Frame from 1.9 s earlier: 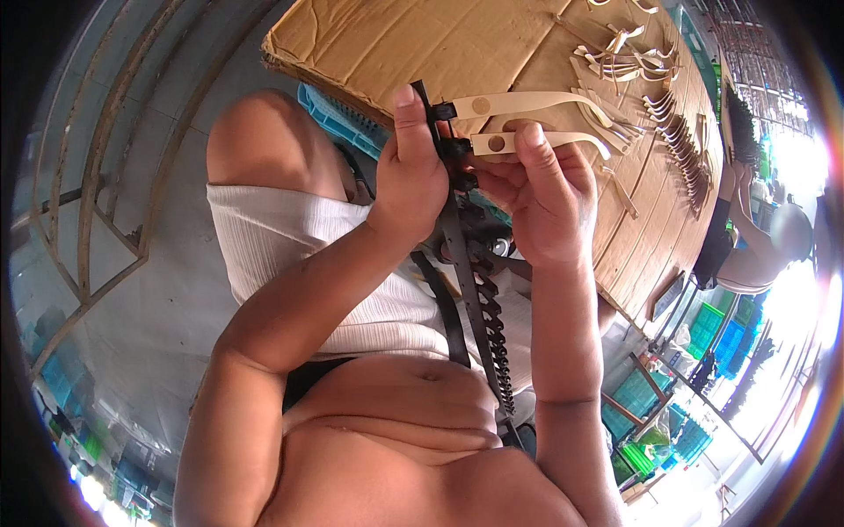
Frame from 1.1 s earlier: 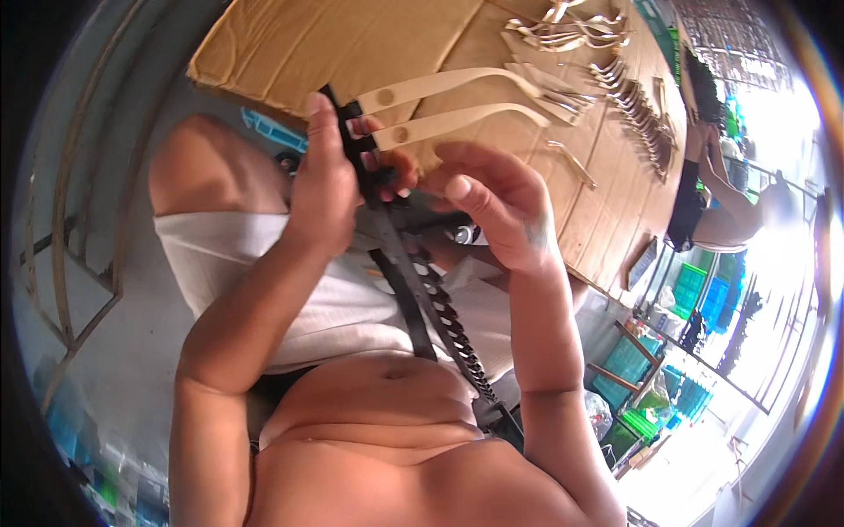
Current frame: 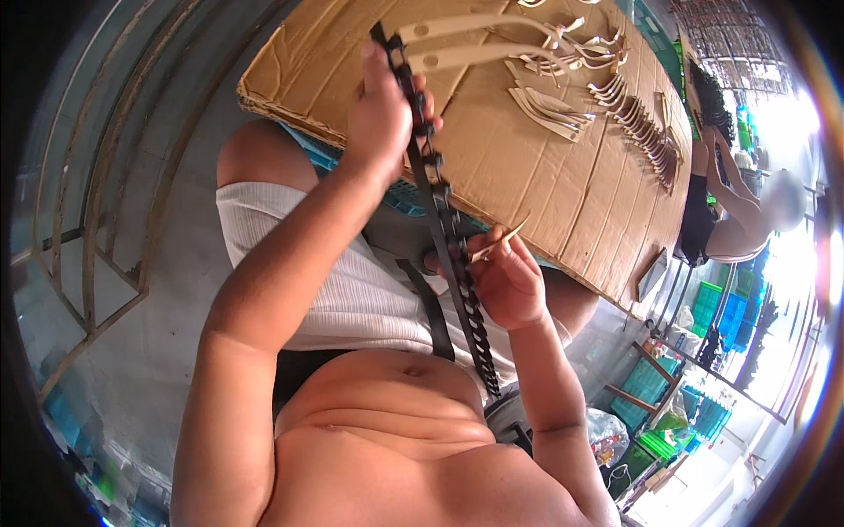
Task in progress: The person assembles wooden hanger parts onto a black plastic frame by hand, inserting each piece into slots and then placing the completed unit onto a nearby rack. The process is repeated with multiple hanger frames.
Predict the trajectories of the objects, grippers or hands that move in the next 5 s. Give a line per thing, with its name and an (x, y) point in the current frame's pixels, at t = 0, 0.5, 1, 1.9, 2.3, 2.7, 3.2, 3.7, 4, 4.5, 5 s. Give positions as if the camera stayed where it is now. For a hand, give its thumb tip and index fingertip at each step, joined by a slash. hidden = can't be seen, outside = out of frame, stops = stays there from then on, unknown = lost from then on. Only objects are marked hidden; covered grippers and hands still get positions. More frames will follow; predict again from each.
long black clip frame: (443, 211) (465, 193) (443, 175) (442, 182) (445, 167) (456, 158) (447, 161) (425, 170) (422, 172) (424, 167) (424, 165)
curved beige arm piece: (481, 53) (525, 37) (488, 19) (487, 23) outside outside outside outside outside stops
curved beige arm piece: (501, 240) (534, 206) (525, 87) (487, 46) (514, 25) (562, 17) (547, 17) (499, 14) (491, 12) stops
bunch of beige arm pieces: (551, 112) (551, 112) (551, 112) (551, 112) (551, 112) (551, 112) (551, 112) (535, 110) (536, 114) (594, 114) (577, 160)
left hand: (372, 47)/(419, 87) (427, 27)/(464, 59) (380, 16)/(429, 43) (382, 19)/(417, 36) outside/(437, 26) outside/(461, 13) outside/(447, 24) (384, 11)/(423, 32) (382, 14)/(419, 33) stops
right hand: (507, 244)/(494, 237) (524, 209)/(510, 198) (522, 94)/(500, 94) (486, 67)/(464, 70) (440, 241)/(456, 187) (637, 80)/(572, 26) (619, 70)/(575, 18) (568, 138)/(573, 113) (565, 139)/(570, 117) (569, 140)/(566, 119) (537, 151)/(542, 145)

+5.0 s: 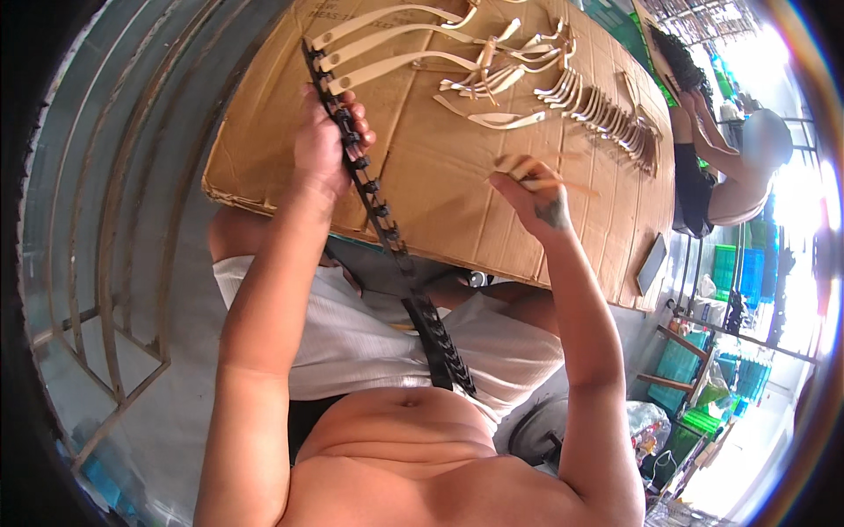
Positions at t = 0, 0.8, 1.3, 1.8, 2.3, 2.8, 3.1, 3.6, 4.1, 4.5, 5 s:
long black clip frame: (382, 221) (391, 202) (398, 202) (409, 207) stops
curved beige arm piece: (392, 33) (410, 37) (417, 36) hidden hidden hidden hidden hidden hidden hidden hidden
curved beige arm piece: (401, 59) (420, 64) (424, 63) (441, 64) (432, 61) hidden hidden hidden hidden hidden hidden
bunch of beige arm pieces: (541, 177) (440, 108) (437, 106) (462, 125) (454, 118) (481, 152) (462, 153) (458, 145) (457, 140) (465, 162) (469, 168)
left hand: (310, 88)/(351, 98) (319, 78)/(368, 92) (324, 74)/(370, 94) (336, 76)/(387, 93) (335, 74)/(380, 71) (351, 95)/(392, 103) (352, 99)/(392, 113) (353, 94)/(393, 85) (355, 94)/(394, 89) (362, 117)/(405, 121) (361, 121)/(404, 138)
right hand: (495, 179)/(500, 170) (403, 94)/(400, 99) (398, 91)/(403, 95) (450, 108)/(430, 108) (441, 100)/(427, 101) (473, 145)/(458, 134) (459, 143)/(445, 141) (450, 138)/(435, 135) (443, 137)/(431, 131) (464, 161)/(448, 150) (459, 165)/(444, 165)

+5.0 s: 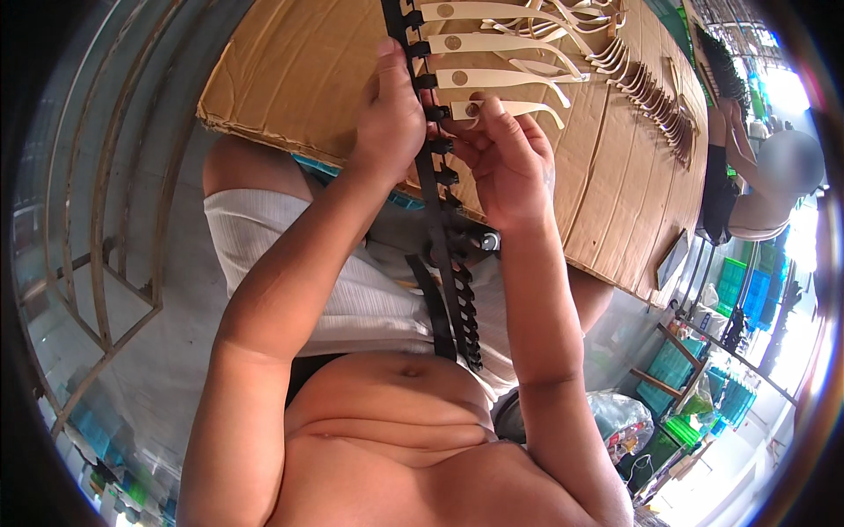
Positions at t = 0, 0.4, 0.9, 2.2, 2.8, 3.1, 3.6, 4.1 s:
long black clip frame: (434, 142) (435, 143) (431, 144) (416, 178) (391, 128) (386, 96) (441, 102) (437, 117)
bunch of beige arm pieces: (508, 109) (504, 106) (503, 107) (478, 66) (459, 4) outside (535, 29) (527, 57)
pair of beige arm pieces: hidden hidden hidden (556, 66) (550, 101) (573, 163) (579, 159) (520, 117)
left hand: (386, 43)/(434, 69) (389, 41)/(436, 66) (382, 42)/(435, 58) (377, 88)/(428, 110) (362, 44)/(406, 62) (360, 23)/(406, 44) (419, 32)/(460, 71) (421, 33)/(447, 70)
right hand: (497, 104)/(478, 103) (495, 101)/(475, 101) (489, 100)/(467, 105) (570, 144)/(536, 95) (552, 106)/(553, 95) (573, 157)/(574, 151) (550, 160)/(550, 154) (525, 102)/(506, 91)

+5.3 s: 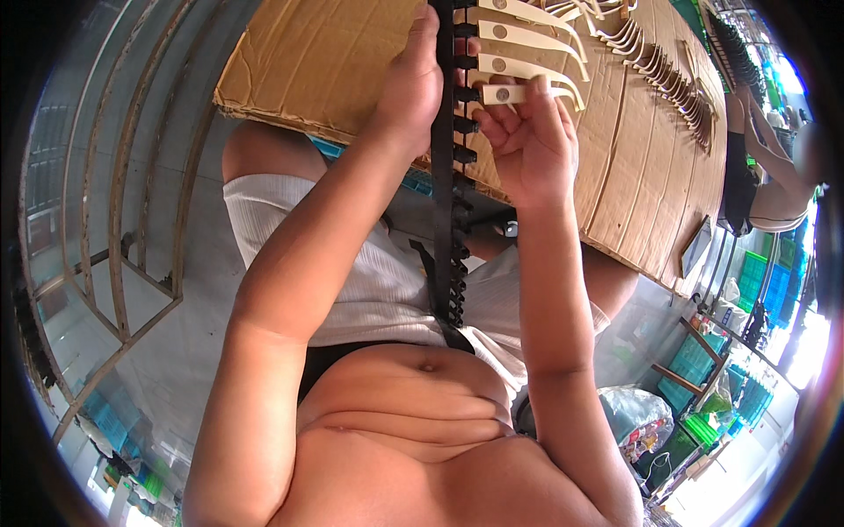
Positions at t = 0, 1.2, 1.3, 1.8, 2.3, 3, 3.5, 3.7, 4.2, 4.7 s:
long black clip frame: (452, 92) (393, 92) (373, 85) (352, 95) (387, 183) (389, 169) (396, 177) (399, 182) (410, 179) (428, 169)
bunch of beige arm pieces: hidden hidden hidden hidden (372, 25) (401, 17) (420, 13) (428, 19) (434, 24) hidden
pair of beige arm pieces: (530, 92) (477, 52) (453, 37) (418, 9) (423, 87) (431, 71) (448, 82) (456, 89) (471, 101) (476, 114)
small bunch of beige arm pieces: hidden hidden hidden (537, 5) (537, 5) (526, 8) (593, 114) (605, 160) (602, 165) (555, 193)
left hand: (422, 12)/(473, 51) (346, 29)/(408, 58) (324, 33)/(387, 50) (332, 63)/(379, 65) (339, 151)/(393, 152) (348, 121)/(389, 129) (372, 129)/(409, 133) (380, 136)/(415, 141) (372, 145)/(424, 168) (385, 142)/(433, 159)
right hand: (547, 81)/(518, 75) (481, 260)/(473, 211) (457, 299)/(461, 238) (437, 297)/(437, 251) (586, 124)/(581, 114) (548, 21)/(540, 15) (573, 124)/(570, 113) (582, 141)/(579, 130) (574, 141)/(572, 135) (521, 175)/(514, 163)

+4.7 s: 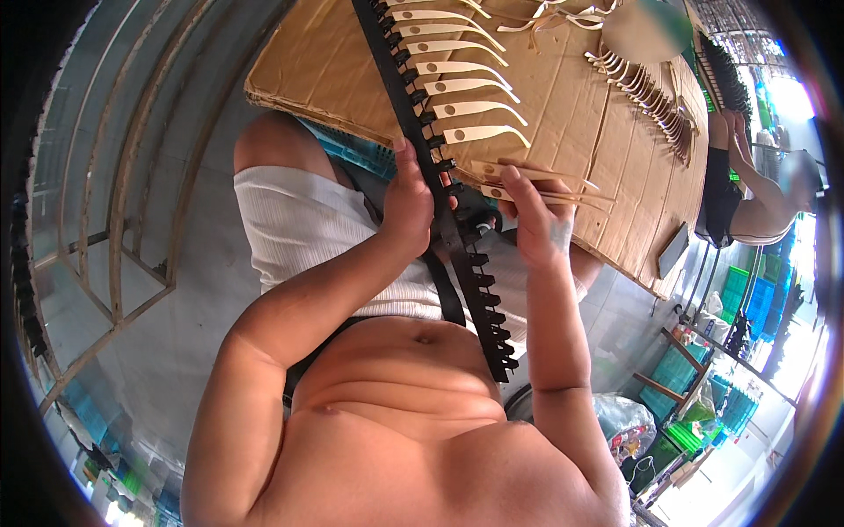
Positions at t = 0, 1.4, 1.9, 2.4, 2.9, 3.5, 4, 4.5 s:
long black clip frame: (433, 165) (431, 169) (429, 171) (427, 169) (422, 167) (422, 160) (423, 150) (425, 154)
pair of beige arm pieces: (476, 120) (489, 113) (484, 111) (480, 108) (480, 107) (478, 98) stops
small bunch of beige arm pieces: (541, 187) (505, 160) (505, 187) (502, 177) (499, 172) (517, 199) (503, 182) (499, 182)
left hand: (397, 139)/(437, 157) (394, 136)/(438, 166) (393, 146)/(448, 172) (394, 144)/(446, 169) (394, 144)/(441, 165) (402, 157)/(454, 201) (403, 148)/(447, 166) (400, 150)/(446, 168)
right hand: (513, 171)/(507, 162) (482, 142)/(475, 151) (481, 177)/(475, 174) (485, 166)/(478, 173) (474, 161)/(465, 166) (495, 195)/(489, 188) (481, 176)/(472, 178) (482, 175)/(472, 180)

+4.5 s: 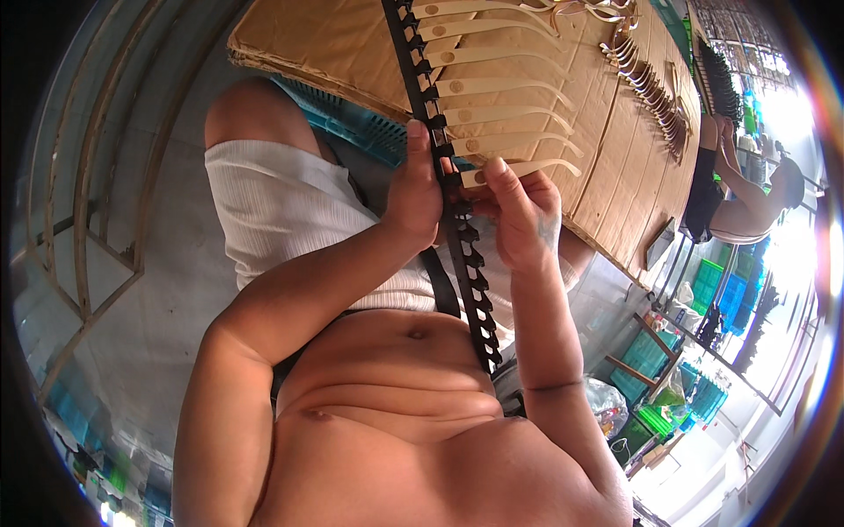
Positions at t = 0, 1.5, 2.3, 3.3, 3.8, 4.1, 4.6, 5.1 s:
long black clip frame: (433, 129) (407, 108) (404, 94) (408, 100) (412, 109) (417, 112) (426, 105) (428, 107)
pair of beige arm pieces: (501, 70) (473, 36) (465, 31) (477, 40) hidden hidden hidden hidden
small bunch of beige arm pieces: (520, 169) (475, 96) (475, 98) (487, 99) (491, 107) (494, 106) (501, 102) (501, 100)
pair of beige arm pieces: hidden outside (548, 6) (603, 123) (598, 190) (544, 202) (508, 168) (503, 167)
curved beige arm piece: hidden hidden (539, 9) (581, 119) stops
left hand: (406, 123)/(452, 146) (388, 110)/(434, 148) (389, 109)/(434, 148) (393, 115)/(436, 152) (394, 124)/(445, 162) (395, 127)/(442, 170) (408, 115)/(467, 131) (406, 119)/(459, 143)
right hand: (501, 159)/(486, 163) (516, 2)/outside (572, 16)/(559, 1) (586, 121)/(593, 127) (568, 182)/(570, 176) (535, 189)/(523, 181) (507, 151)/(482, 146) (501, 157)/(479, 152)

